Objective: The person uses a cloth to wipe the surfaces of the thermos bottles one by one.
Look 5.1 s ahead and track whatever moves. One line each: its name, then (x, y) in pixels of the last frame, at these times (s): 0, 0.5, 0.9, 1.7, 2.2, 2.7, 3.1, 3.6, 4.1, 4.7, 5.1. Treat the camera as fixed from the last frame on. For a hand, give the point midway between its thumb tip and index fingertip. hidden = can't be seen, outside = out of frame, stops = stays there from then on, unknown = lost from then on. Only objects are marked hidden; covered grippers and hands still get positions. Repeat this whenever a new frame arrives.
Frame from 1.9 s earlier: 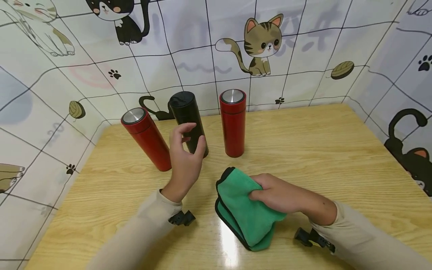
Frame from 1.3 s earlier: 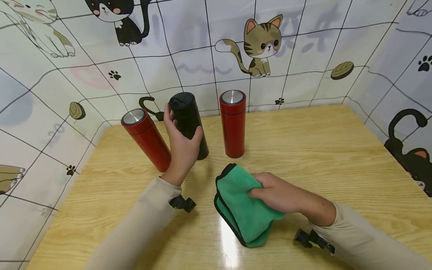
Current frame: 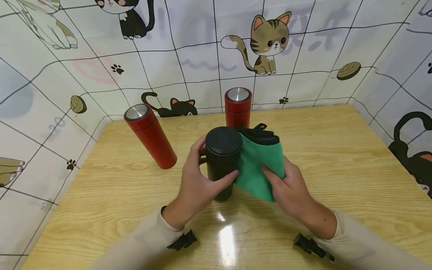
green cloth with black trim: (259, 162) (262, 162) (259, 168) (256, 169) (255, 170) stops
black thermos bottle: (223, 163) (230, 169) (230, 169) (225, 170) stops
left hand: (226, 153) (235, 160) (233, 161) (233, 165) stops
right hand: (263, 159) (259, 167) (252, 170) (252, 170) (250, 170) stops

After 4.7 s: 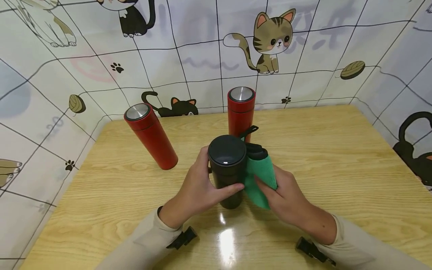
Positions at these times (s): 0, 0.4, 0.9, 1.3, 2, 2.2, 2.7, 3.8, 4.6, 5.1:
left hand: (235, 167) (234, 166) (238, 161) (236, 162) (246, 168) (245, 169) (242, 168) (232, 157) (227, 153) (229, 156)

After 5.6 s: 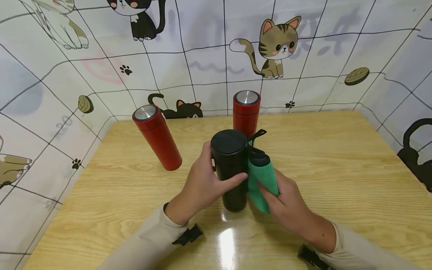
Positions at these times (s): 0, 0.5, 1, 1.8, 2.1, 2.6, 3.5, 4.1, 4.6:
green cloth with black trim: (262, 178) (259, 179) (263, 177) (259, 175) (259, 173) (255, 187) (262, 172) stops
black thermos bottle: (232, 168) (228, 168) (233, 169) (221, 155) (206, 154) (206, 156) (212, 168) (224, 181) (222, 176)
left hand: (237, 159) (235, 157) (235, 159) (227, 150) (208, 149) (207, 154) (224, 158) (237, 178) (235, 170)
right hand: (259, 175) (256, 178) (261, 174) (261, 166) (264, 163) (258, 170) (265, 164) (261, 171) (263, 169)

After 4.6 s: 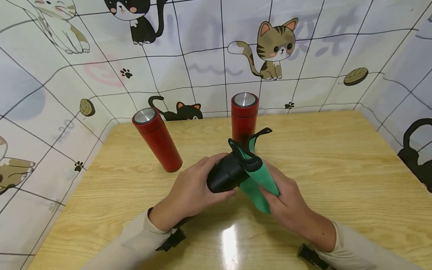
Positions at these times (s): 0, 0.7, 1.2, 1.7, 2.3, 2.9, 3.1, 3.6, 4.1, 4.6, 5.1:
green cloth with black trim: (257, 174) (254, 179) (253, 181) (251, 183) (251, 182) (251, 183) (250, 184) (253, 182) (265, 179) stops
black thermos bottle: (221, 178) (204, 129) (204, 124) stops
red thermos bottle with silver lid: (158, 140) (158, 140) (158, 140) (158, 140) (158, 140) (159, 141) (161, 144) (193, 167) (232, 177) stops
left hand: (234, 171) (207, 117) (205, 112) (201, 114) (175, 135) (152, 115) (156, 119) (194, 145) (239, 162) (244, 161) (244, 161)

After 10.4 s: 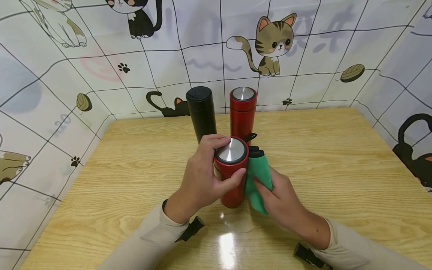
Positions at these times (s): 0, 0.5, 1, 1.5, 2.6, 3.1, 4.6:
left hand: (238, 154) (236, 154) (242, 154) (240, 153) (242, 151) (234, 152) (237, 145)

